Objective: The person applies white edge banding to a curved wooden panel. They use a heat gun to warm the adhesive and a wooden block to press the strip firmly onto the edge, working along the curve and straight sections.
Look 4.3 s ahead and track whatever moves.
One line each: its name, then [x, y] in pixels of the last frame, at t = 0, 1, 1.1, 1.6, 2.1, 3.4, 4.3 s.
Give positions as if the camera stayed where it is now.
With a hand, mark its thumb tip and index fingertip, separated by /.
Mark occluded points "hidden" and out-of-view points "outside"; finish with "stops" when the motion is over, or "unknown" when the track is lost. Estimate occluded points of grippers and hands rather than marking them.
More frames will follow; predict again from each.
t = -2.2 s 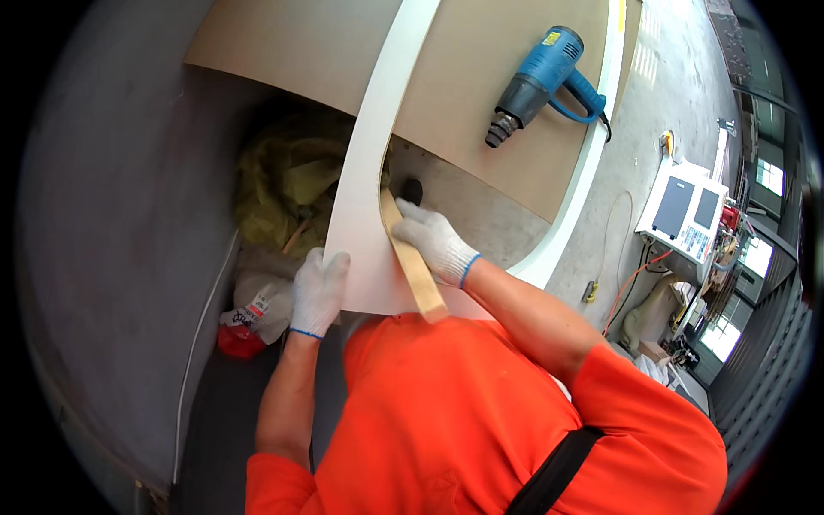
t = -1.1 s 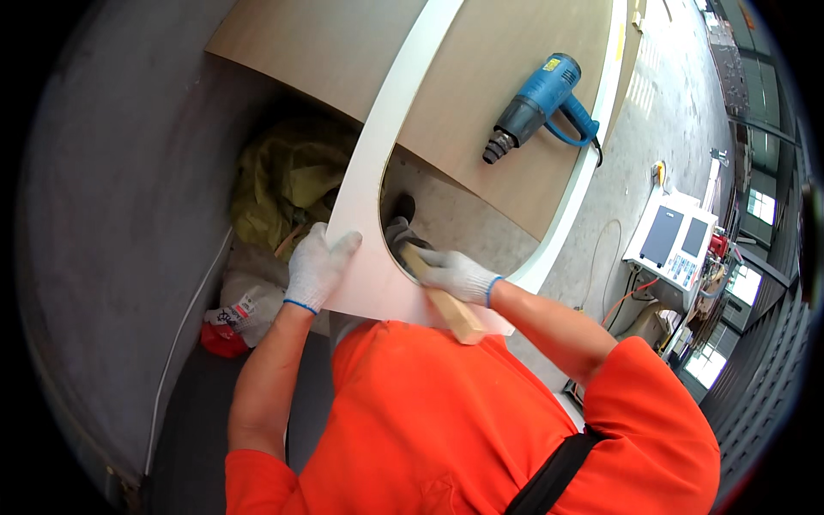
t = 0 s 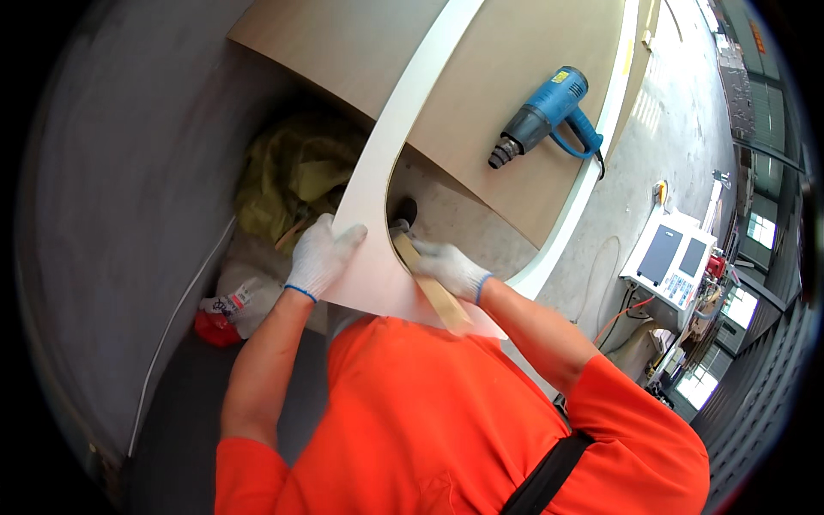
white U-shaped wooden panel: [367, 200] [356, 179] [357, 171] [355, 152] [363, 157] [373, 174] [358, 205]
long wooden block: [431, 285] [470, 299] [478, 296] [485, 282] [479, 289] [478, 309] [529, 200]
left hand: [363, 228]/[337, 230] [356, 226]/[334, 225] [346, 226]/[326, 213] [433, 314]/[426, 297] [388, 268]/[393, 243] [368, 195]/[360, 204] [321, 269]/[315, 258]
right hand: [415, 263]/[405, 242] [452, 289]/[449, 273] [470, 288]/[466, 268] [487, 267]/[491, 237] [479, 275]/[483, 253] [466, 295]/[471, 280] [532, 265]/[543, 252]

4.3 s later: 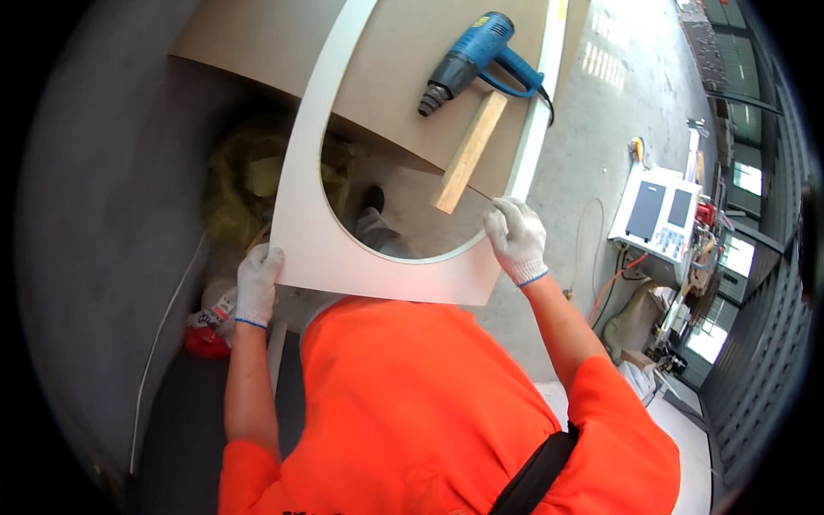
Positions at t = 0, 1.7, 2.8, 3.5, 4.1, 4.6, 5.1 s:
white U-shaped wooden panel: [300, 180] [303, 145] [309, 159] [289, 178] [286, 191] [288, 190] [295, 186]
long wooden block: [470, 151] [470, 151] [470, 151] [470, 151] [470, 151] [440, 206] [453, 252]
left hand: [277, 252]/[273, 244] [429, 287]/[429, 243] [438, 267]/[431, 235] [414, 282]/[423, 251] [412, 279]/[419, 259] [342, 274]/[353, 243] [341, 278]/[356, 247]
right hand: [489, 216]/[499, 200] [480, 233]/[474, 232] [469, 239]/[463, 240] [443, 277]/[448, 239] [478, 212]/[471, 194] [455, 210]/[438, 193] [428, 253]/[422, 241]

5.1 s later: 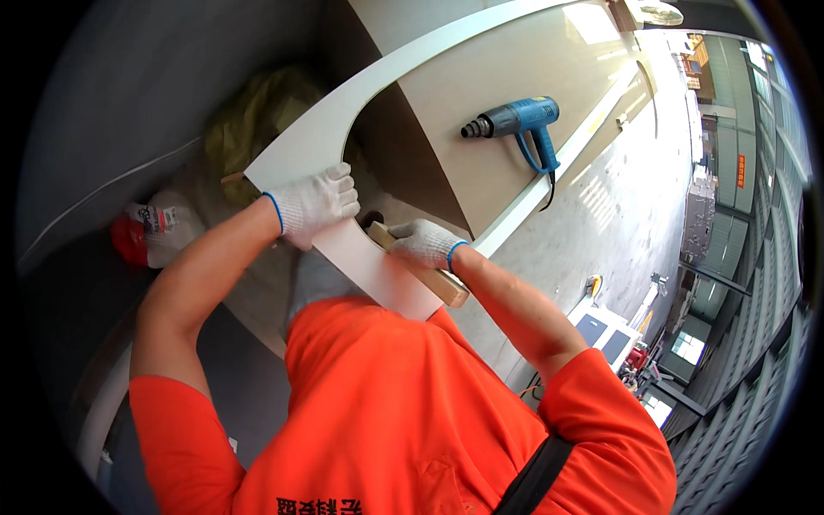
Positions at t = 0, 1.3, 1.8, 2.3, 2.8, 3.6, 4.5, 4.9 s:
white U-shaped wooden panel: [324, 126] [328, 119] [333, 114] [327, 115] [321, 121] [328, 111] [340, 101] [340, 101]
long wooden block: [417, 264] [416, 266] [448, 276] [484, 193] [530, 143] stops
blue heat gun: [518, 117] [518, 117] [518, 117] [518, 117] [513, 118] [508, 146] [474, 188] [454, 171]
left hand: [309, 231]/[339, 210] [314, 233]/[338, 213] [311, 239]/[346, 211] [314, 234]/[339, 218] [311, 244]/[335, 226] [319, 228]/[341, 214] stops
right hand: [396, 251]/[393, 243] [397, 257]/[398, 247] [433, 261]/[431, 232] [507, 171]/[525, 166] [535, 156]/[541, 143] [463, 201]/[467, 203] [458, 232]/[478, 229] [440, 205]/[446, 217]

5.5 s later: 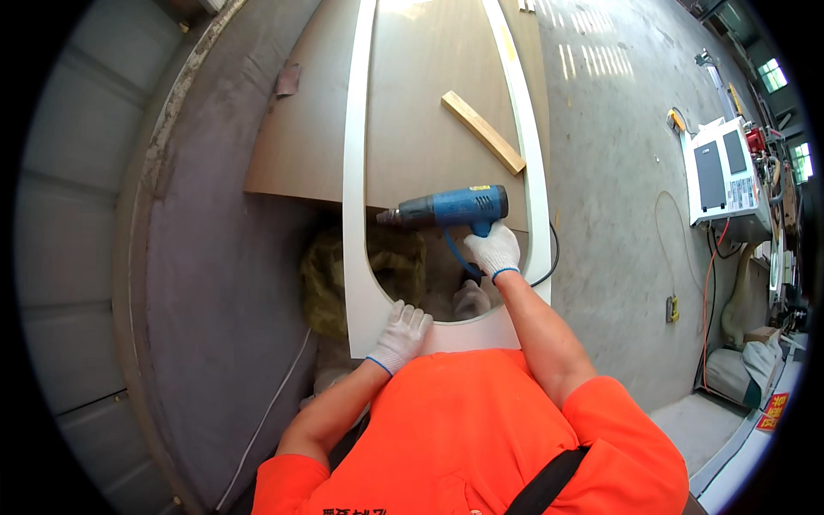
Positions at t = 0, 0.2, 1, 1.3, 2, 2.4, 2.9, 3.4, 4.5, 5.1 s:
blue heat gun: [453, 207] [452, 209] [445, 227] [449, 195] [439, 218] [439, 209] [440, 201] [438, 214] [434, 205] [436, 207]
right hand: [473, 239]/[485, 233] [473, 242]/[485, 234] [474, 250]/[484, 240] [473, 228]/[483, 220] [470, 237]/[480, 228] [471, 232]/[480, 224] [469, 229]/[479, 219] [471, 232]/[479, 222] [468, 225]/[476, 216] [469, 221]/[478, 211]

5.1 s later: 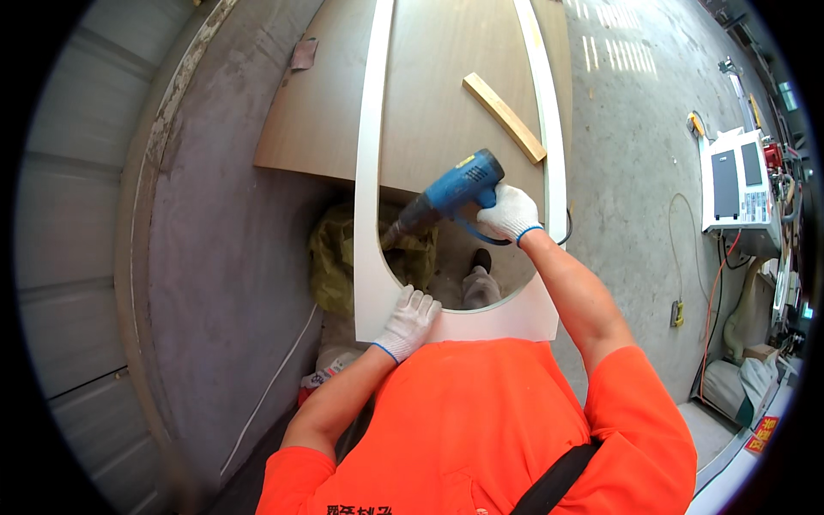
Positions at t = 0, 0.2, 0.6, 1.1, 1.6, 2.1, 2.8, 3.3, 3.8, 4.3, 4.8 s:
blue heat gun: [453, 192] [457, 177] [455, 184] [455, 180] [454, 184] [454, 175] [456, 172] [459, 160] [455, 174] [453, 188] [473, 158]
right hand: [486, 209]/[496, 199] [486, 205]/[497, 195] [483, 207]/[496, 197] [484, 206]/[494, 197] [486, 206]/[496, 195] [483, 201]/[494, 192] [484, 200]/[496, 191] [485, 190]/[498, 182] [484, 202]/[496, 191] [487, 204]/[497, 193] [500, 172]/[515, 162]

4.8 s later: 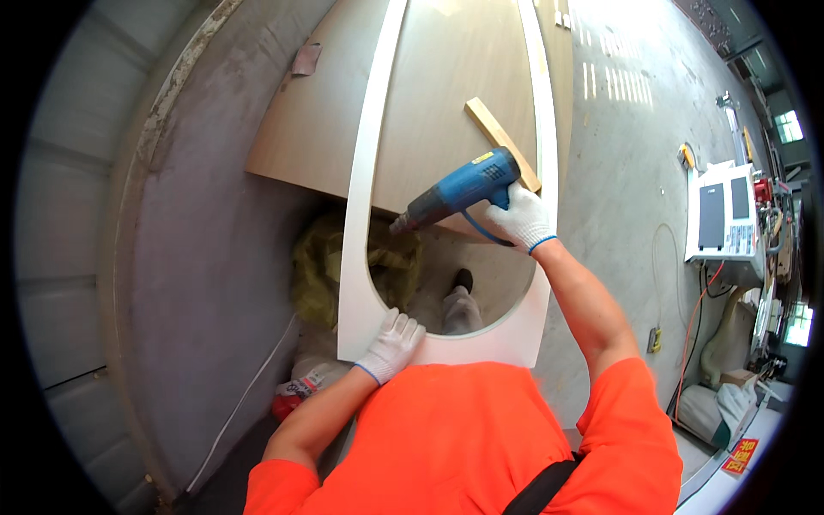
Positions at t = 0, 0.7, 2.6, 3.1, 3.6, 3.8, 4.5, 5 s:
white U-shaped wooden panel: [354, 257] [361, 276] [375, 262] [379, 262] [377, 263] [372, 263] [364, 277] [364, 284]
long wooden block: [502, 142] [498, 138] [395, 276] [405, 311] [394, 254] [400, 305] [446, 344] [442, 342]
blue heat gun: [466, 185] [498, 70] stops
left hand: [413, 340]/[417, 331] [417, 350]/[419, 336] [355, 241]/[364, 251] [358, 240]/[366, 250] [356, 237]/[368, 241] [356, 237]/[368, 245] [347, 221]/[383, 243] [346, 218]/[380, 251]
right hand: [492, 202]/[507, 192] [494, 157]/[500, 127] [385, 245]/[380, 262] [387, 293]/[386, 296] [383, 226]/[378, 235] [382, 282]/[382, 278] [427, 339]/[433, 316] [422, 334]/[426, 310]

